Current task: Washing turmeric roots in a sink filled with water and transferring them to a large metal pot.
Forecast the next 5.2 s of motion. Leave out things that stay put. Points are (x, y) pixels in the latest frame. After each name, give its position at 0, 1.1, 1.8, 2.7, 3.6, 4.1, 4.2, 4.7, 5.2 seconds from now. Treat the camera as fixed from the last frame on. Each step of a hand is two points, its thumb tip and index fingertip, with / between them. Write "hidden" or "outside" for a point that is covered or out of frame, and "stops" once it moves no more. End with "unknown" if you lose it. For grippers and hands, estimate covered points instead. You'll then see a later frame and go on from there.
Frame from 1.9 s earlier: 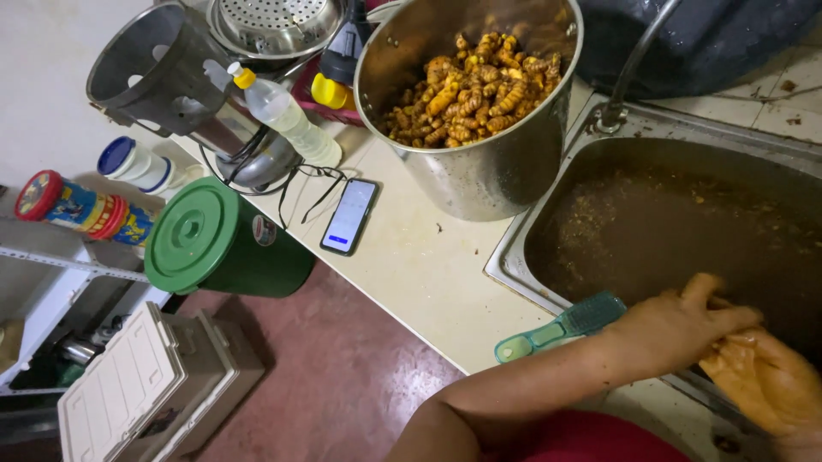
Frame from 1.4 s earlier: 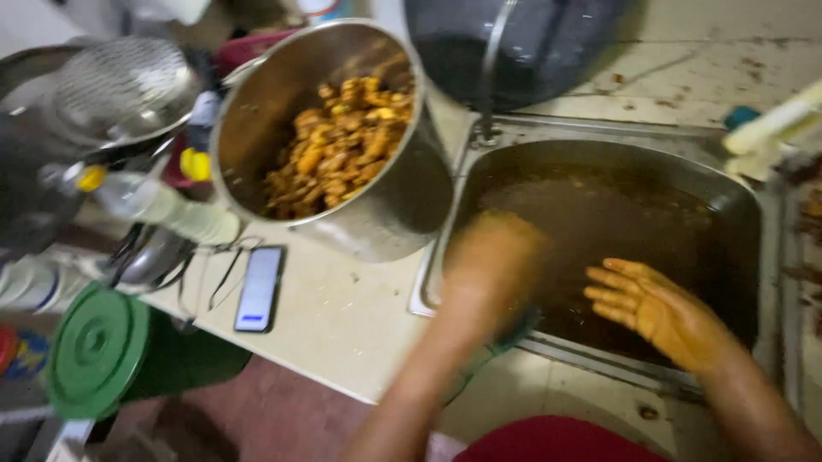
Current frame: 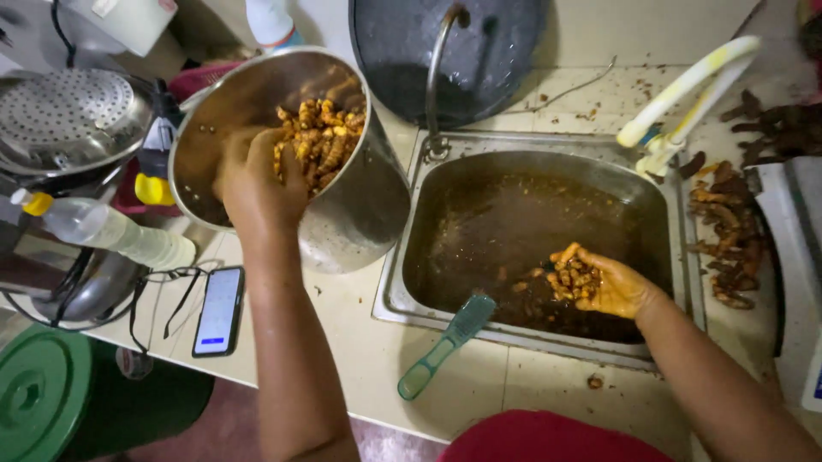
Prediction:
green scrub brush: (450, 343) (450, 343) (450, 343) (436, 321) (579, 250) (536, 221) (504, 227) (555, 242) (527, 249)
small handful of turmeric roots: (573, 275) (564, 277) (544, 308) (556, 246) (563, 241) (568, 256) (562, 257) (561, 262) (561, 251)
left hand: (288, 141)/(283, 132) (496, 265)/(495, 263) (497, 230)/(497, 228) (433, 340)/(419, 306) (561, 279)/(548, 281) (529, 244)/(524, 212) (494, 260)/(496, 218) (548, 269)/(551, 242) (532, 277)/(509, 237)
right hand: (577, 248)/(554, 259) (558, 275)/(553, 281) (544, 310)/(532, 308) (570, 234)/(559, 234) (624, 235)/(571, 222) (591, 235)/(558, 231) (589, 242)/(559, 243) (594, 212)/(556, 229) (612, 228)/(552, 231)

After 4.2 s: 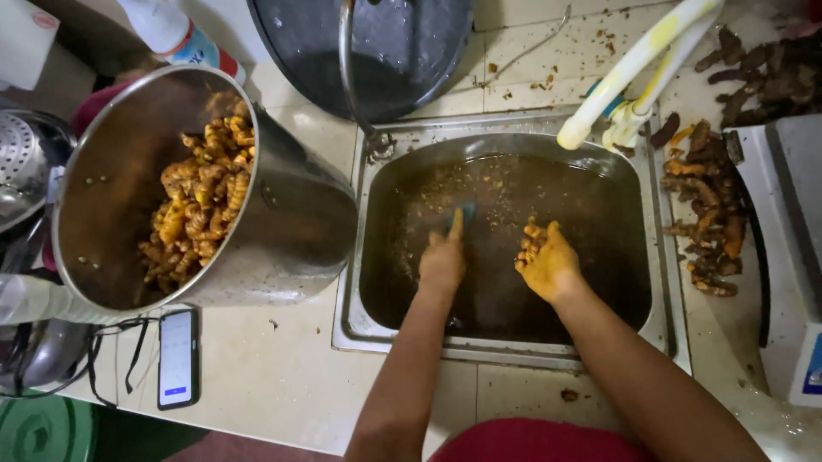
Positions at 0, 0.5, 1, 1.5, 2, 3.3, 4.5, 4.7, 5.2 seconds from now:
green scrub brush: (457, 228) (508, 247) (472, 268) (484, 235) (499, 232) (513, 238) (531, 236) (543, 262) (491, 228)
small handful of turmeric roots: (530, 244) (526, 257) (526, 242) (511, 251) (524, 239) (531, 254) (540, 256) (544, 253) (554, 245)
left hand: (459, 257)/(456, 211) (512, 267)/(513, 235) (491, 284)/(464, 241) (516, 232)/(503, 231) (524, 236)/(506, 226) (523, 267)/(506, 223) (533, 257)/(525, 224) (548, 293)/(546, 257) (503, 252)/(494, 226)
right hand: (558, 224)/(526, 230) (552, 202)/(519, 217) (577, 211)/(515, 220) (536, 221)/(505, 218) (528, 226)/(518, 221) (534, 224)/(524, 233) (541, 222)/(526, 231) (546, 218)/(530, 226) (571, 225)/(556, 237)

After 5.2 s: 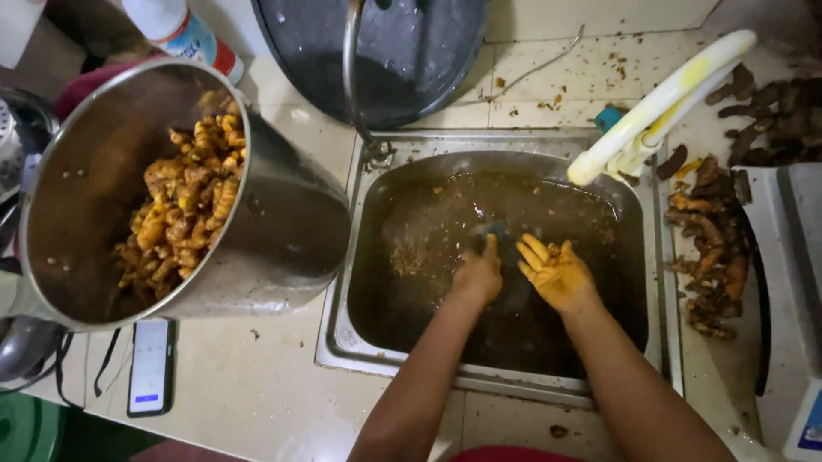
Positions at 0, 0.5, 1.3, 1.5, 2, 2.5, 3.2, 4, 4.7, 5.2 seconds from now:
green scrub brush: (488, 239) (540, 275) (504, 229) (507, 167) (528, 93) (517, 91) stops
small handful of turmeric roots: (550, 259) (543, 259) (531, 258) (536, 236) (531, 247) (534, 262) hidden hidden hidden hidden
left hand: (498, 264)/(491, 237) (545, 305)/(544, 269) (510, 260)/(505, 223) (504, 195)/(496, 152) (503, 118)/(535, 81) (539, 283)/(529, 252) (142, 218)/(102, 181) (486, 271)/(476, 252) (474, 248)/(499, 252) (507, 284)/(505, 262)
right hand: (568, 240)/(553, 251) (557, 236)/(533, 233) (533, 236)/(527, 242) (524, 244)/(532, 227) (544, 231)/(532, 227) (566, 229)/(530, 233) (558, 231)/(565, 229) (498, 309)/(505, 287) (559, 254)/(520, 262) (539, 265)/(512, 272)

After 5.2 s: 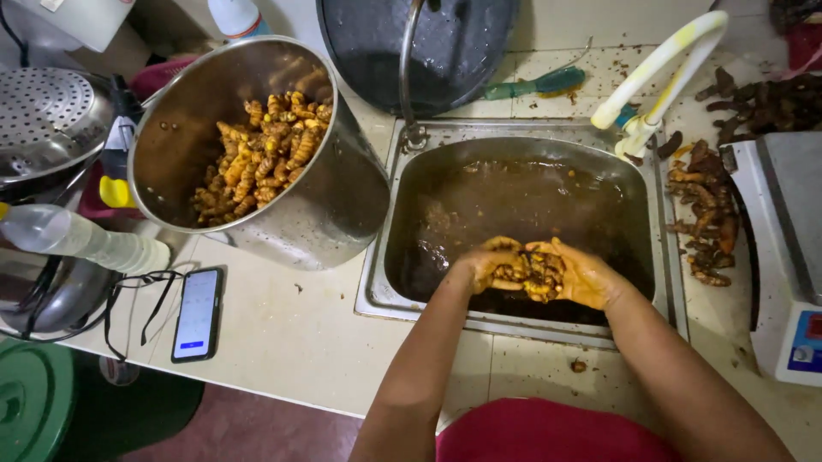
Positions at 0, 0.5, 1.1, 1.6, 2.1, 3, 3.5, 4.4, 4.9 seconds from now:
large handful of turmeric roots: (529, 272) (520, 261) (513, 260) (508, 254) (504, 275) (474, 232) (485, 237) (518, 272) (521, 272)
left hand: (522, 258)/(519, 242) (508, 239)/(514, 234) (508, 234)/(516, 248) (507, 228)/(519, 237) (506, 275)/(509, 273) (482, 227)/(473, 228) (496, 234)/(490, 233) (528, 261)/(533, 252) (532, 257)/(532, 254)
right hand: (553, 236)/(527, 246) (541, 259)/(539, 243) (517, 275)/(516, 257) (524, 266)/(521, 255) (535, 303)/(540, 302) (498, 270)/(495, 269) (527, 291)/(523, 306) (589, 219)/(531, 235) (576, 222)/(528, 229)

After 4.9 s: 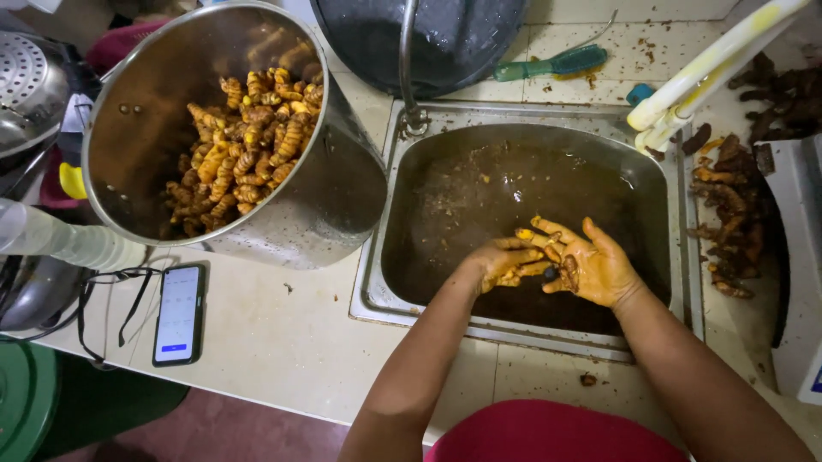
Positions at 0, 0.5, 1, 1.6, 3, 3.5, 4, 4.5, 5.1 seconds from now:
large handful of turmeric roots: (524, 267) (531, 268) (504, 264) (516, 245) (519, 246) (519, 257) (502, 244) hidden hidden
small black-handled knife: (550, 273) (543, 282) (554, 280) (564, 277) hidden hidden (549, 262) (563, 264) (546, 260)
dark turmeric piece: hidden hidden hidden hidden hidden hidden (592, 233) (585, 234) (556, 238)
left hand: (536, 250)/(535, 246) (544, 257)/(539, 256) (509, 257)/(505, 256) (497, 201)/(535, 219) (481, 196)/(530, 224) (492, 200)/(537, 231) (516, 230)/(517, 223) (283, 114)/(283, 108) (499, 230)/(507, 221)
right hand: (588, 218)/(534, 223) (576, 225)/(523, 229) (546, 283)/(544, 261) (550, 245)/(550, 257) (541, 245)/(539, 236) (526, 252)/(529, 245) (605, 224)/(588, 230) (603, 226)/(588, 232) (575, 243)/(575, 239)

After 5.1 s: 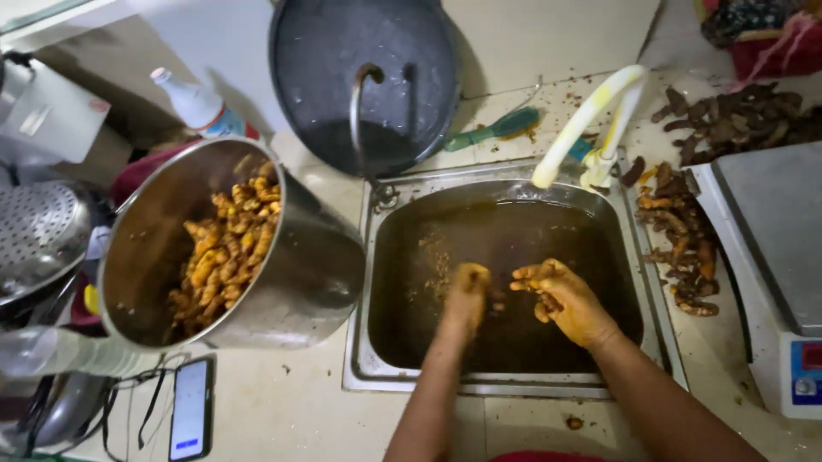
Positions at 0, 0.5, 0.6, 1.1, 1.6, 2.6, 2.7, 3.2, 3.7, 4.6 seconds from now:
small black-handled knife: (523, 304) (508, 303) hidden hidden hidden (506, 306) (504, 305) (511, 320) hidden hidden
dark turmeric piece: (524, 282) (526, 292) (519, 302) (523, 304) (523, 301) (516, 302) (515, 303) (521, 309) (528, 300) (525, 313)
left hand: (482, 279)/(487, 269) (495, 313)/(500, 291) (500, 318)/(499, 288) (510, 327)/(516, 293) (511, 315)/(514, 284) (501, 318)/(503, 280) (497, 318)/(501, 280) (500, 331)/(517, 289) (519, 312)/(530, 280) (509, 330)/(522, 289)
right hand: (541, 284)/(542, 280) (528, 289)/(513, 283) (526, 294)/(508, 288) (519, 315)/(509, 305) (520, 307)/(511, 298) (515, 310)/(499, 303) (515, 312)/(500, 300) (525, 316)/(514, 309) (531, 305)/(519, 299) (535, 327)/(526, 306)

